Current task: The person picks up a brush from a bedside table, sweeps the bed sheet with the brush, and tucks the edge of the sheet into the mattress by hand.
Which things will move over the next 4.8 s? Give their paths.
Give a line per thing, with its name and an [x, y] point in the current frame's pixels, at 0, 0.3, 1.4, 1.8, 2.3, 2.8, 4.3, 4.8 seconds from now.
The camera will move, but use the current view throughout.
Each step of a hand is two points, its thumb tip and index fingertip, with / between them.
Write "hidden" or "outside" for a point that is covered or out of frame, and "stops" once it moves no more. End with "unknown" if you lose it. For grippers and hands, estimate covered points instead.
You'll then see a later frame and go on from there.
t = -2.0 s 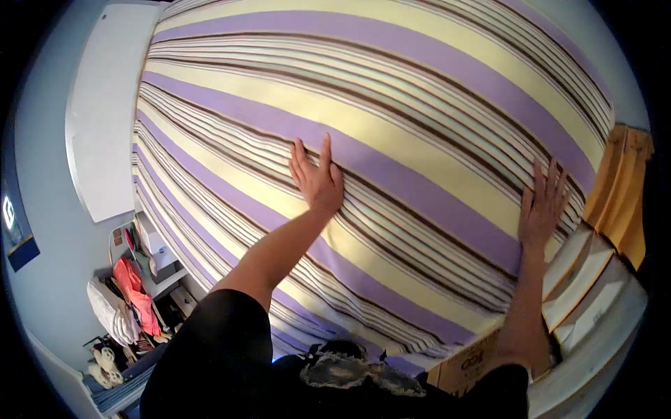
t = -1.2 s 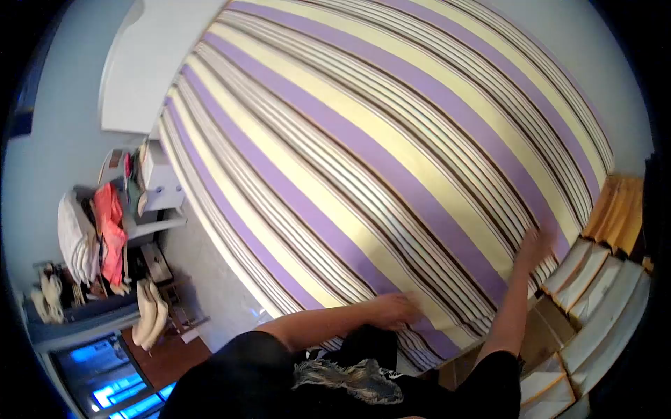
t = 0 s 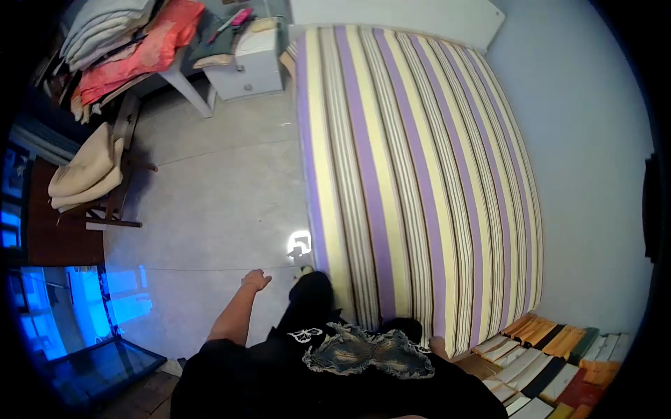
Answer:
pink-bristled bed brush: [236, 20] [236, 20] [236, 20] [236, 20] [236, 20] [236, 20] [202, 3] [208, 0]
left hand: [272, 276]/[263, 276] [180, 206]/[185, 196] unknown
right hand: [425, 343]/[427, 341] [401, 283]/[400, 277] [345, 145]/[343, 148] [315, 107]/[315, 112] [270, 71]/[271, 75] [230, 37]/[231, 39] [181, 4]/[177, 12] [168, 14]/[156, 30]

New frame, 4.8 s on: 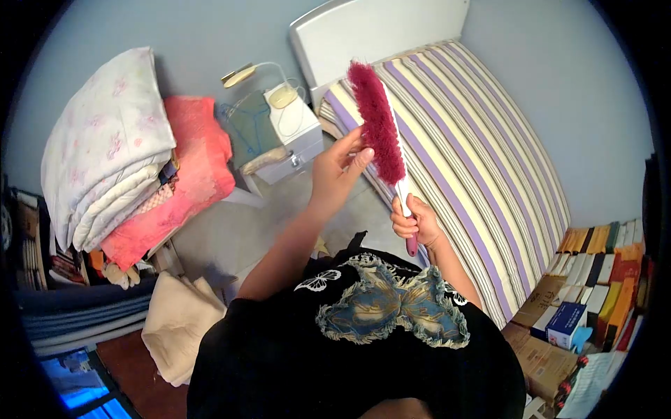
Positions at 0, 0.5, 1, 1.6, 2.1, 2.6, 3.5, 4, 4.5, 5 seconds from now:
pink-bristled bed brush: [385, 138] [457, 183] [448, 188] [411, 181] [403, 179] [394, 181] [379, 179] [373, 180] [403, 174] [386, 176]
left hand: [369, 151]/[365, 126] [454, 166]/[451, 154] [454, 134]/[452, 127] [355, 109]/[357, 110] [288, 113]/[295, 112] [292, 140]/[290, 137] [318, 128]/[314, 126] [299, 127]/[299, 126] [290, 131]/[289, 128] [330, 144]/[330, 130]
right hand: [413, 192]/[403, 214] [472, 236]/[462, 257] [468, 239]/[458, 258] [438, 228]/[430, 248] [430, 224]/[422, 243] [422, 222]/[414, 239] [408, 218]/[400, 235] [404, 215]/[396, 232] [419, 215]/[406, 227] [408, 216]/[397, 230]

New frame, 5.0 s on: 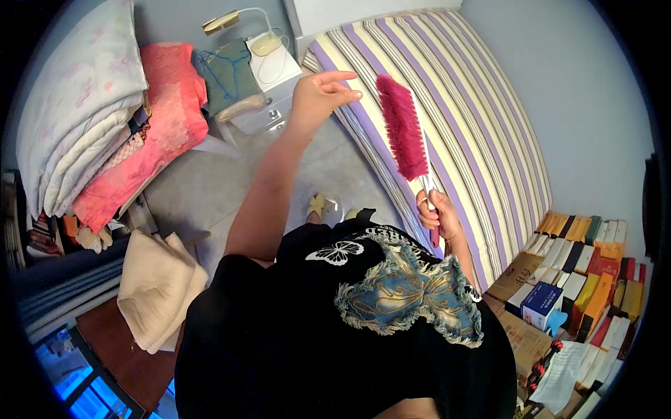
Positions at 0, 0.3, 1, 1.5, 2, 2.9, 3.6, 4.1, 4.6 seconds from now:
pink-bristled bed brush: [409, 140] [408, 139] [420, 134] [378, 162] [333, 179] [217, 308] [172, 347] [169, 334] [244, 351]
left hand: [359, 96]/[356, 80] [369, 96]/[369, 92] [329, 103]/[329, 101] [242, 177]/[241, 178] [223, 315]/[228, 319] outside outside outside [168, 387]/[169, 388]
right hand: [435, 189]/[421, 204] [432, 190]/[418, 205] [434, 184]/[421, 195] [406, 186]/[406, 197] [367, 187]/[374, 197] [238, 288]/[253, 287] [178, 333]/[185, 331] [185, 334]/[195, 332] [268, 369]/[284, 367]

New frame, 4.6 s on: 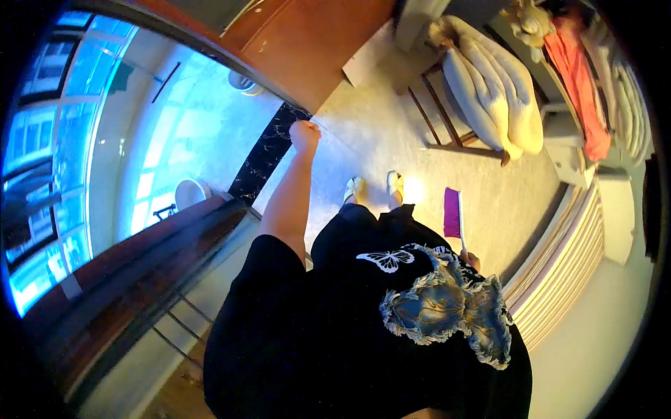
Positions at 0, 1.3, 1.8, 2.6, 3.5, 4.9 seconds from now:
pink-bristled bed brush: [455, 219] [450, 265] [430, 279] [445, 311] [458, 333] [517, 346]
left hand: [317, 130]/[317, 131] [286, 132]/[282, 133] [300, 139]/[299, 145] [424, 167]/[423, 166] [539, 252]/[536, 250] [515, 307]/[513, 306]
right hand: [462, 248]/[458, 257] [444, 294]/[444, 296] [426, 310]/[426, 309] [425, 308]/[427, 305] [453, 331]/[450, 330] [508, 346]/[506, 344]

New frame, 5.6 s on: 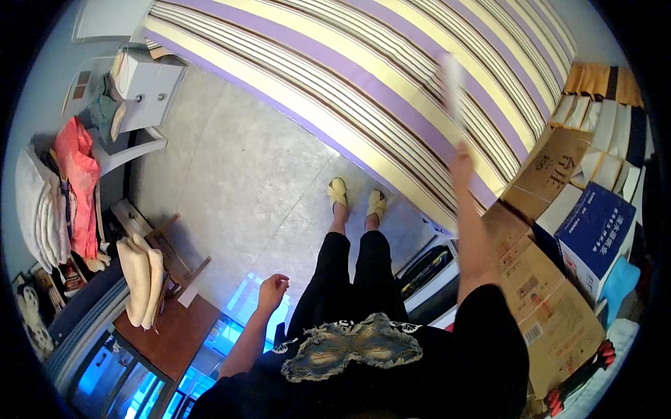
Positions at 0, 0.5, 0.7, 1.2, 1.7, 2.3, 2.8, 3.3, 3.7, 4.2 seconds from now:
pink-bristled bed brush: [453, 94] [275, 211] [399, 92] [332, 59] [387, 29] [208, 95] [267, 57] [315, 59] [327, 39] [495, 33]
left hand: [286, 281]/[287, 279] [303, 284]/[303, 280] [274, 305]/[275, 303] [268, 244]/[270, 244] [219, 207]/[221, 210] [224, 215]/[227, 216] [225, 220]/[228, 224] [220, 212]/[222, 214] [205, 164]/[209, 165] [250, 164]/[254, 169]
right hand: [456, 150]/[455, 149] [311, 197]/[312, 197] [420, 150]/[417, 150] [354, 92]/[351, 92] [391, 74]/[388, 80] [235, 91]/[241, 91] [298, 69]/[312, 71] [339, 90]/[348, 100] [356, 83]/[370, 83] [492, 59]/[493, 65]

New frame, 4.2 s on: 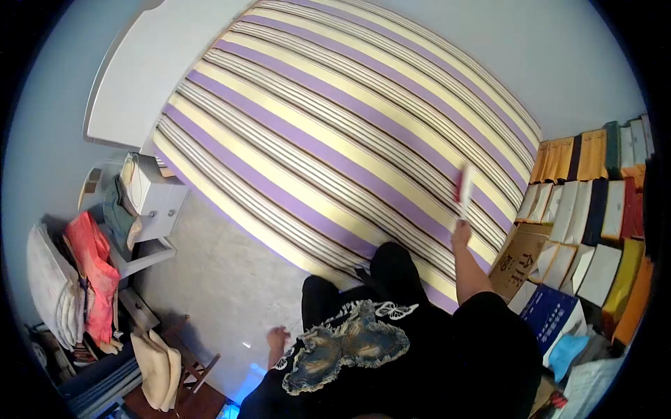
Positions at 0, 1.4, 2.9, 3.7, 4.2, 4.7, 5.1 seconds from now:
pink-bristled bed brush: [463, 191] [392, 92] [450, 68] [359, 46] [399, 55] [393, 52] [393, 52]
left hand: [282, 325]/[284, 327] [317, 142]/[298, 150] [318, 143]/[301, 144] [320, 142]/[304, 144] [317, 148]/[300, 147] stops
right hand: [459, 219]/[459, 221] [402, 130]/[402, 128] [450, 99]/[452, 99] [370, 69]/[370, 68] [400, 84]/[407, 80] stops

